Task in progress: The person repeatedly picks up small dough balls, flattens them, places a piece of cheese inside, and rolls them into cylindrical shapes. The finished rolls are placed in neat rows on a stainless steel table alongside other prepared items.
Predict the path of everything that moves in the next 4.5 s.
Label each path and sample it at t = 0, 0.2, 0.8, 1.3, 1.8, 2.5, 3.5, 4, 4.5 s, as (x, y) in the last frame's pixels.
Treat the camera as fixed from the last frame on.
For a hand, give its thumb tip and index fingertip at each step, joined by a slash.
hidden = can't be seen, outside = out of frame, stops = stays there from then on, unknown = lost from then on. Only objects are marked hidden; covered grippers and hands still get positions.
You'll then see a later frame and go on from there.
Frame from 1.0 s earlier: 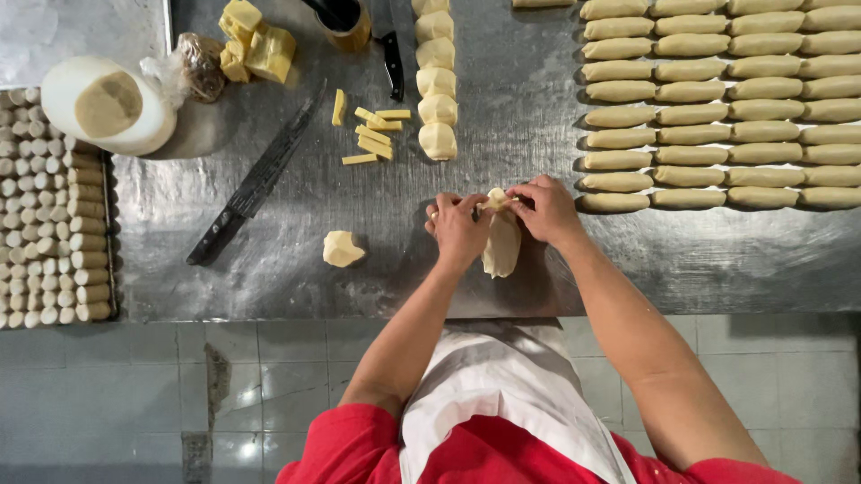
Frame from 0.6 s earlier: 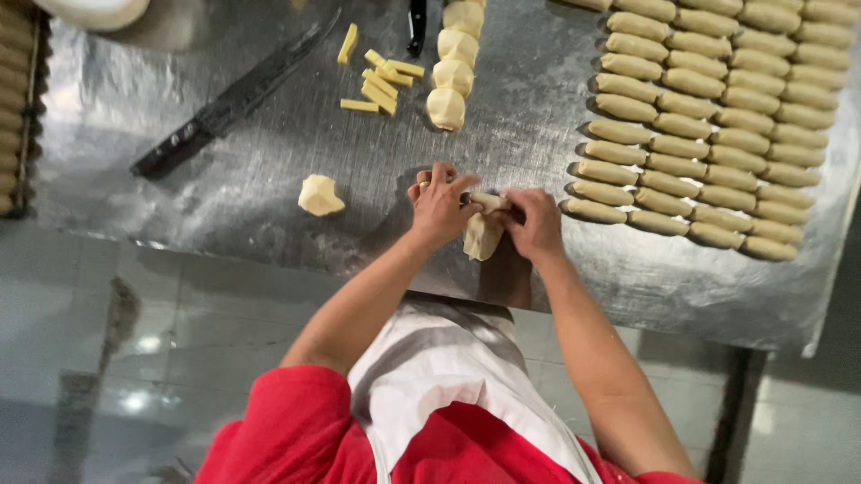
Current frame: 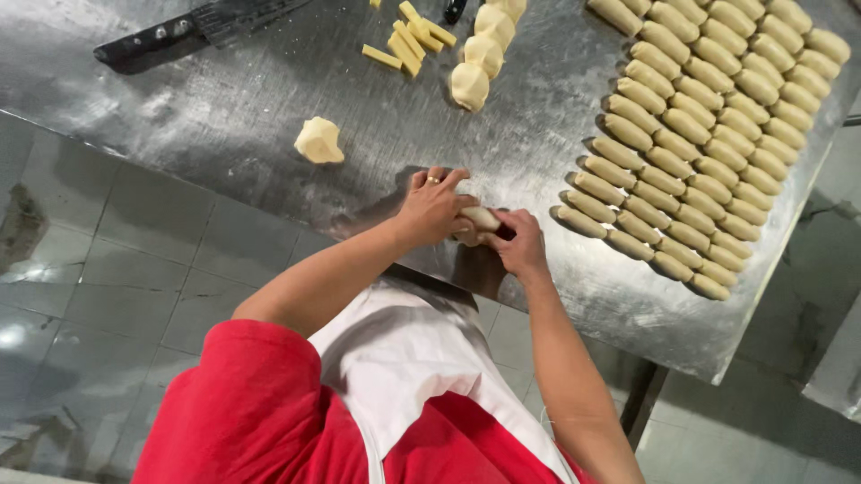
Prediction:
cheese-filled dough roll: (478, 222) (474, 223) (472, 240) (476, 169) (490, 178) (514, 218) (670, 3) outside outside
left hand: (469, 228)/(477, 205) (467, 231)/(473, 207) (447, 257)/(456, 204) (378, 281)/(363, 234) (376, 278)/(366, 232) (447, 237)/(462, 209) (567, 61)/(578, 23) (605, 88)/(616, 54) (570, 310)/(605, 288)
right hand: (484, 231)/(495, 209) (482, 238)/(491, 216) (476, 262)/(496, 231) (485, 155)/(525, 128) (447, 134)/(491, 106) (487, 254)/(499, 228) (608, 98)/(622, 78) unknown

